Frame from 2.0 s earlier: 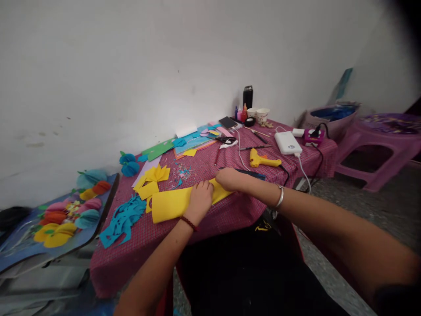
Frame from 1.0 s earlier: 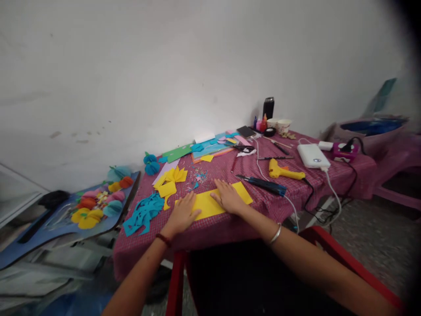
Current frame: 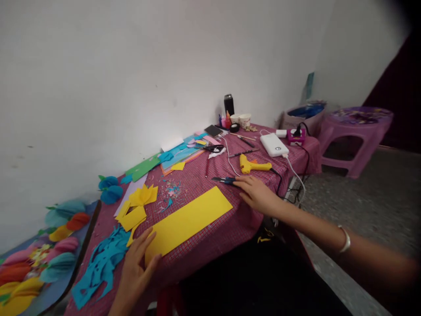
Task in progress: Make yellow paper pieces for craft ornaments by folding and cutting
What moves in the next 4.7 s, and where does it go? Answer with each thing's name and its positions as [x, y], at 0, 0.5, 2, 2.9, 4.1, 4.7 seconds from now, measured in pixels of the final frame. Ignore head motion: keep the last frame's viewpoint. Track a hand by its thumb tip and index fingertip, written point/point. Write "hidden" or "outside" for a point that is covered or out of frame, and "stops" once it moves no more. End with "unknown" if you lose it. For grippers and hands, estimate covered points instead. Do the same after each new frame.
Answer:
blue and black utility knife: [232, 182] [255, 173] [274, 181] [255, 206] [228, 217] [209, 234]
left hand: [158, 251]/[157, 232] [225, 215]/[217, 194] [221, 213]/[221, 197] [220, 209]/[220, 196] [197, 216]/[200, 201] [196, 214]/[200, 200]
right hand: [240, 193]/[232, 184] [249, 185]/[238, 177] [261, 203]/[249, 199] [262, 216]/[248, 210] [248, 224]/[234, 217] [239, 230]/[226, 224]

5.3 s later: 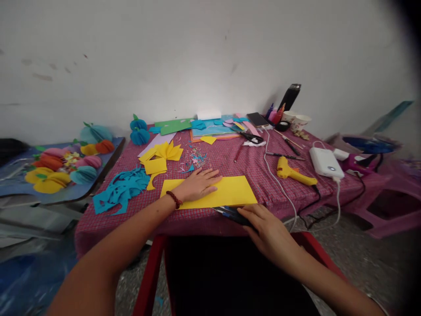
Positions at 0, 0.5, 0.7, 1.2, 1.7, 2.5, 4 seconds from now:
blue and black utility knife: [236, 216] [222, 214] [221, 217] [219, 216] [212, 215] [198, 218] [260, 174]
left hand: [217, 190]/[223, 179] [217, 190]/[222, 178] [217, 190]/[222, 179] [193, 190]/[199, 177] [192, 192]/[198, 179] [192, 192]/[198, 179] [187, 184]/[192, 178]
right hand: [246, 223]/[234, 212] [234, 222]/[222, 211] [232, 224]/[219, 212] [231, 222]/[218, 212] [223, 222]/[211, 212] [210, 223]/[197, 214] [267, 180]/[262, 171]

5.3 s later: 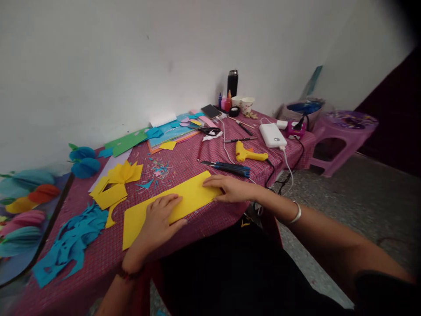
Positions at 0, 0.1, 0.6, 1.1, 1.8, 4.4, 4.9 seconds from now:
wide yellow paper sheet: [174, 200] [176, 200] [180, 202] [177, 203] [179, 210] stops
left hand: [184, 218]/[181, 200] [183, 219]/[182, 200] [181, 212]/[176, 195] [178, 209]/[173, 194] [161, 225]/[168, 219] unknown
right hand: [215, 200]/[202, 188] [215, 199]/[202, 186] [219, 198]/[202, 187] [217, 192]/[203, 185] [207, 190]/[206, 194] [215, 179]/[216, 181] [215, 178]/[215, 180]

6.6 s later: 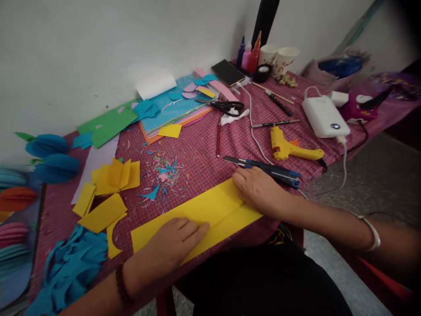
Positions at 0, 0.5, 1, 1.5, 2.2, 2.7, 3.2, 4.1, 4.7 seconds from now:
narrow folded yellow paper strip: [195, 214] [193, 211] [188, 217] [193, 221] [185, 229] [184, 259] [164, 256] [139, 252] [175, 253]
blue and black utility knife: [266, 169] [266, 169] [266, 169] [266, 169] [266, 169] [266, 169] [266, 169] outside outside
left hand: [188, 238]/[206, 231] [221, 260]/[226, 214] [190, 278]/[198, 231] [175, 270]/[171, 240] [148, 273]/[157, 259] [161, 315]/[171, 253] unknown
right hand: [239, 184]/[237, 187] [237, 185]/[235, 187] [227, 241]/[215, 197] [240, 215]/[233, 196] [225, 207]/[219, 210] [230, 307]/[221, 275] [274, 215]/[262, 210] outside outside/[294, 315]

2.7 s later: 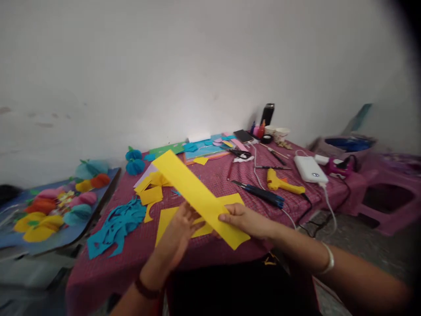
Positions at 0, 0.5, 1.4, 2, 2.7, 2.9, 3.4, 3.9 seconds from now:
narrow folded yellow paper strip: [200, 197] [189, 200] [173, 204] [193, 204] [200, 194] [203, 200] [202, 197] [200, 198]
blue and black utility knife: [261, 194] [261, 194] [266, 264] [269, 266] [245, 258] [244, 259] [253, 255] [256, 248]
right hand: [217, 215]/[215, 225] [255, 208]/[250, 208] [264, 255]/[248, 255] [269, 261]/[256, 260] [242, 249]/[234, 251] [241, 247]/[232, 250] [249, 242]/[239, 246] [252, 235]/[243, 249]

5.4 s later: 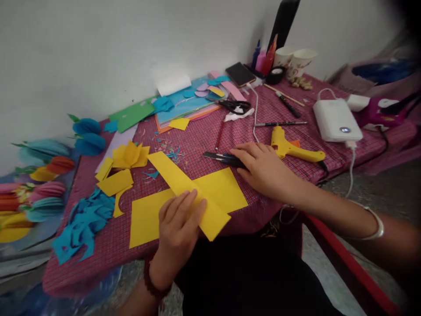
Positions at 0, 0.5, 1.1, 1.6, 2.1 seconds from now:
narrow folded yellow paper strip: [186, 190] [230, 236] [176, 237] [160, 273] [153, 258]
blue and black utility knife: [232, 161] [241, 164] stops
left hand: [193, 214]/[207, 202] [214, 298]/[232, 301] [212, 259]/[203, 233] [219, 266]/[213, 245] [185, 260]/[179, 252]
right hand: [239, 169]/[230, 159] [223, 234]/[213, 219] [209, 258]/[213, 248] [199, 293]/[204, 287] [205, 247]/[207, 248]

